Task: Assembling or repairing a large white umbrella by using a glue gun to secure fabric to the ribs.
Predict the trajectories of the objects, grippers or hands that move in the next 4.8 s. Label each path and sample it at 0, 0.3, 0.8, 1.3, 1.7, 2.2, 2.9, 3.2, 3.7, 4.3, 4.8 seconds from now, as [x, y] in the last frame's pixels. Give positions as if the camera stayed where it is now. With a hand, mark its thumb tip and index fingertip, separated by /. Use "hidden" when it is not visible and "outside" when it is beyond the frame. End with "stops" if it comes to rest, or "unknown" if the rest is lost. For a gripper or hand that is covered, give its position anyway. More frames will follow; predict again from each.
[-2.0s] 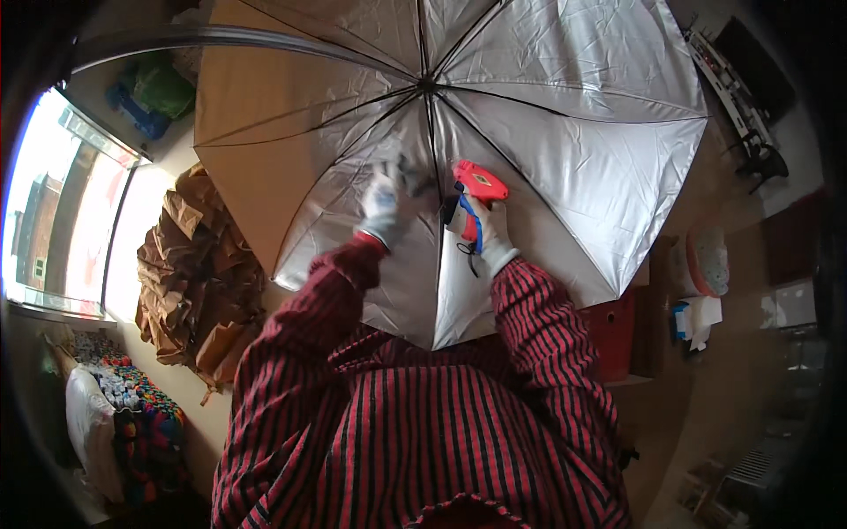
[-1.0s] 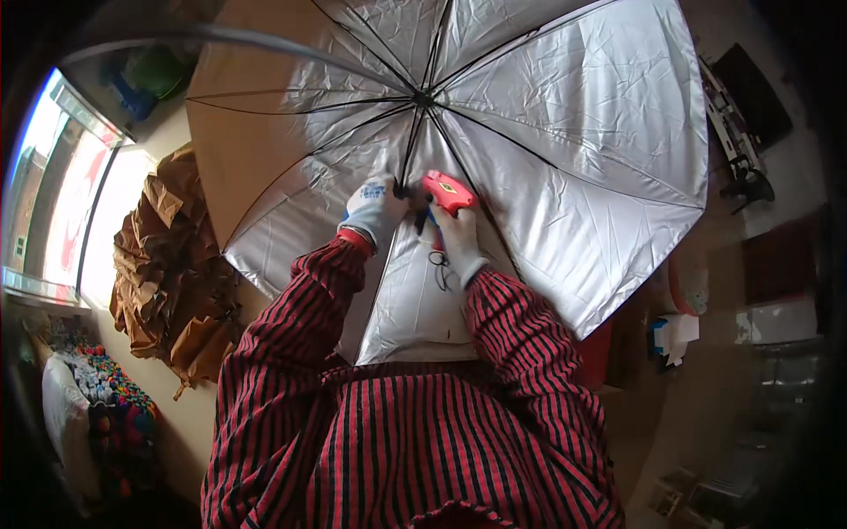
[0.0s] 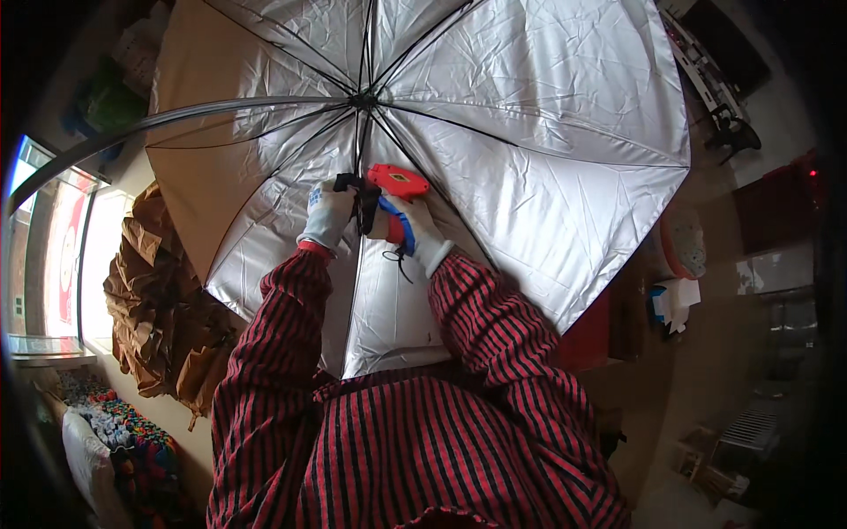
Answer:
large silver-white umbrella: [365, 101] [364, 100] [365, 103] [364, 99] [368, 102] [364, 100] [368, 98] [343, 65] [353, 103] [345, 105] [348, 107]
red gun-shaped hand tool: [397, 184] [396, 179] [393, 189] [395, 184] [396, 182] [391, 181] [394, 175] [379, 182] [445, 176] [384, 185] [378, 189]
left hand: [353, 184]/[350, 189] [352, 183]/[349, 189] [351, 185]/[344, 187] [351, 184]/[346, 187] [352, 184]/[353, 187] [350, 182]/[350, 185] [351, 180]/[349, 179] [287, 138]/[279, 124] [358, 219]/[344, 209] [347, 195]/[339, 188] [347, 193]/[343, 193]
right hand: [389, 192]/[384, 186] [385, 189]/[374, 184] [377, 199]/[374, 199] [387, 194]/[382, 189] [388, 190]/[376, 186] [381, 184]/[373, 187] [380, 189]/[373, 192] [372, 196]/[364, 197] [424, 178]/[428, 173] [372, 200]/[373, 200] [363, 202]/[367, 211]

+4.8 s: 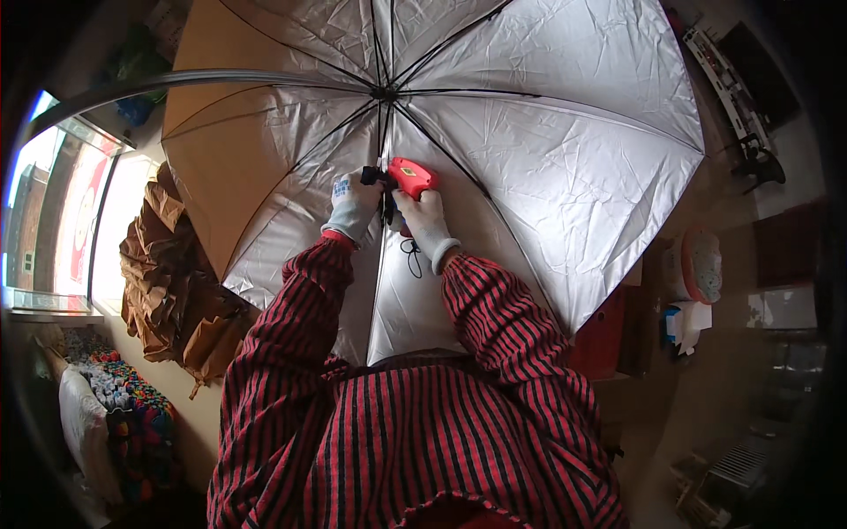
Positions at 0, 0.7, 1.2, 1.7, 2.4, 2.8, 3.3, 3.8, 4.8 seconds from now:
large silver-white umbrella: [386, 94] [372, 98] [378, 96] [371, 96] [400, 75] stops
red gun-shaped hand tool: [412, 179] [411, 171] [413, 168] [406, 163] [446, 165] [436, 157] [428, 159] [432, 157] [437, 154]
left hand: [379, 180]/[374, 180] [369, 181]/[370, 184] [371, 178]/[372, 182] [373, 177]/[369, 179] [364, 146]/[341, 127] [391, 193]/[385, 179] [399, 163]/[396, 157] [392, 162]/[391, 162] [390, 162]/[395, 161]
right hand: [396, 191]/[398, 199] [398, 191]/[393, 195] [395, 193]/[391, 194] [400, 171]/[393, 182] [434, 173]/[428, 169] [424, 170]/[424, 173] [415, 170]/[418, 177] [418, 168]/[417, 166] [428, 160]/[417, 172]

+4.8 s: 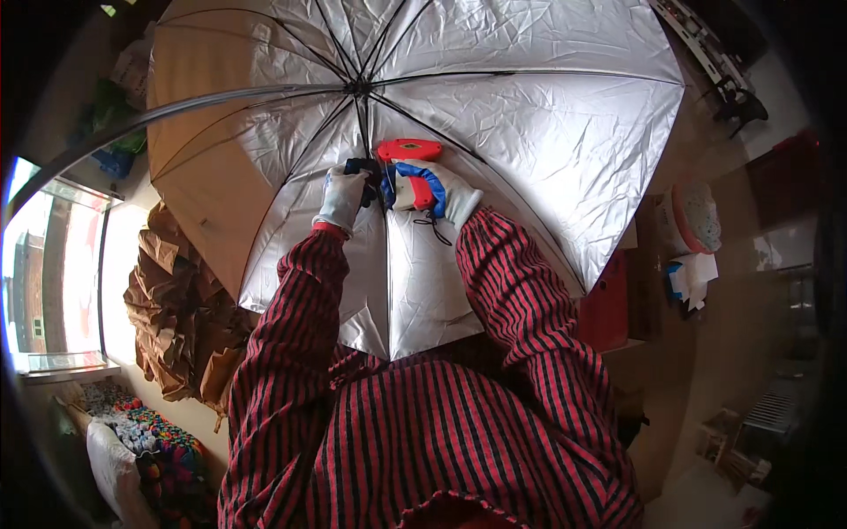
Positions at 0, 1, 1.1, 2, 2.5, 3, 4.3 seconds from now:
red gun-shaped hand tool: [409, 152] [403, 149] [404, 149] [390, 154] [419, 160] [404, 157] [398, 151]
left hand: [366, 169]/[371, 167] [362, 168]/[367, 168] [363, 167]/[368, 169] [306, 144]/[300, 131] [379, 206]/[363, 188] [373, 170]/[366, 168] [362, 169]/[359, 173]
right hand: [401, 160]/[392, 173] [392, 198]/[392, 184] [390, 199]/[388, 185] [382, 168]/[375, 170] [407, 172]/[408, 166] [390, 170]/[391, 170] [392, 161]/[385, 171]

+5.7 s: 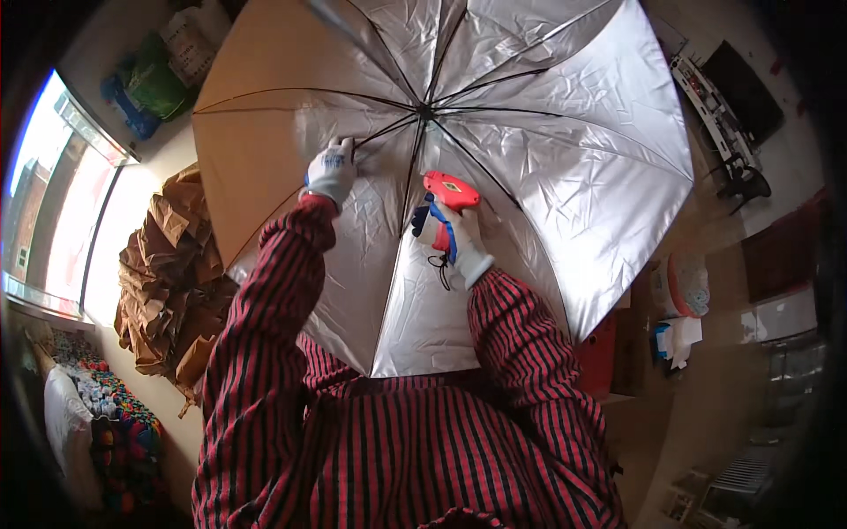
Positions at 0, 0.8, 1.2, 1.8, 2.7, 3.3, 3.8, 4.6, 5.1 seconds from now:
large silver-white umbrella: [425, 112] [428, 118] [432, 119] [413, 118] [407, 121] [418, 122] [418, 96] [435, 119] [429, 122]
left hand: [352, 153]/[349, 139] [407, 200]/[401, 200] [409, 200]/[405, 200] [396, 201]/[393, 203] [392, 201]/[384, 199] [401, 205]/[394, 199] [348, 151]/[343, 137] [406, 203]/[400, 193] [398, 200]/[395, 199]
right hand: [439, 199]/[437, 197] [430, 205]/[428, 210] [432, 206]/[429, 212] [432, 200]/[426, 200] [429, 201]/[420, 205] [445, 215]/[436, 211] [450, 200]/[445, 194] [438, 206]/[438, 202] [426, 208]/[424, 214]

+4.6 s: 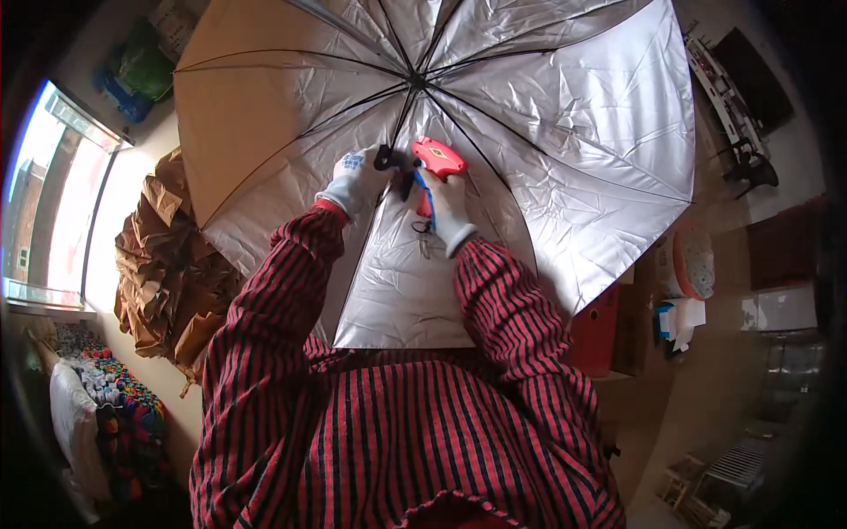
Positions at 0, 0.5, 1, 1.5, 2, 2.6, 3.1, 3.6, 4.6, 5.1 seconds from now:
red gun-shaped hand tool: [438, 159] [425, 164] [422, 168] [430, 165] [427, 165] [427, 159] [425, 162] [426, 163] [429, 156] [430, 178]
left hand: [389, 168]/[384, 158] [383, 167]/[381, 166] [384, 166]/[380, 166] [384, 166]/[378, 165] [378, 166]/[375, 165] [377, 163]/[375, 167] [377, 165]/[373, 164] [377, 165]/[377, 166] [389, 172]/[386, 170] [375, 149]/[370, 147]
right hand: [422, 169]/[422, 166] [409, 172]/[407, 178] [406, 177]/[404, 178] [418, 172]/[412, 167] [420, 170]/[405, 171] [409, 170]/[397, 180] [410, 169]/[399, 177] [408, 171]/[395, 177] [396, 174]/[392, 180] [421, 177]/[407, 181]

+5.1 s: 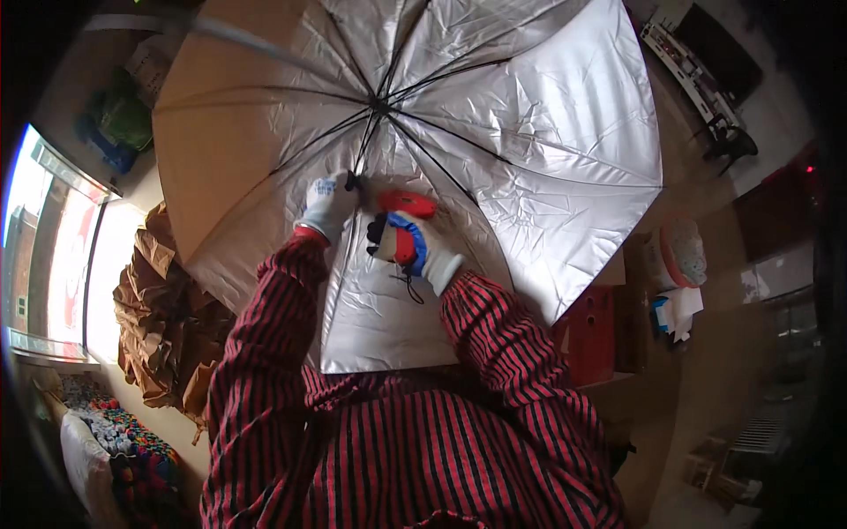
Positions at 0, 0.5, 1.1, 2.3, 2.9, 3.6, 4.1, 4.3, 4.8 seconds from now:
large silver-white umbrella: [379, 106] [386, 104] [371, 116] [381, 118] [379, 118] [377, 119] [367, 122] stops
red gun-shaped hand tool: [408, 206] [456, 197] [484, 179] [402, 196] [398, 200] [405, 196] [399, 193] stops
left hand: [352, 183]/[348, 181] [384, 216]/[355, 189] [367, 238]/[360, 223] [370, 198]/[365, 198] [365, 199]/[362, 200] [362, 200]/[363, 202] stops
right hand: [399, 207]/[386, 212] [444, 204]/[433, 196] [466, 183]/[466, 175] [388, 205]/[390, 203] [385, 212]/[387, 205] [399, 203]/[386, 200] [384, 213]/[375, 214] [386, 209]/[381, 213] [388, 203]/[379, 208]

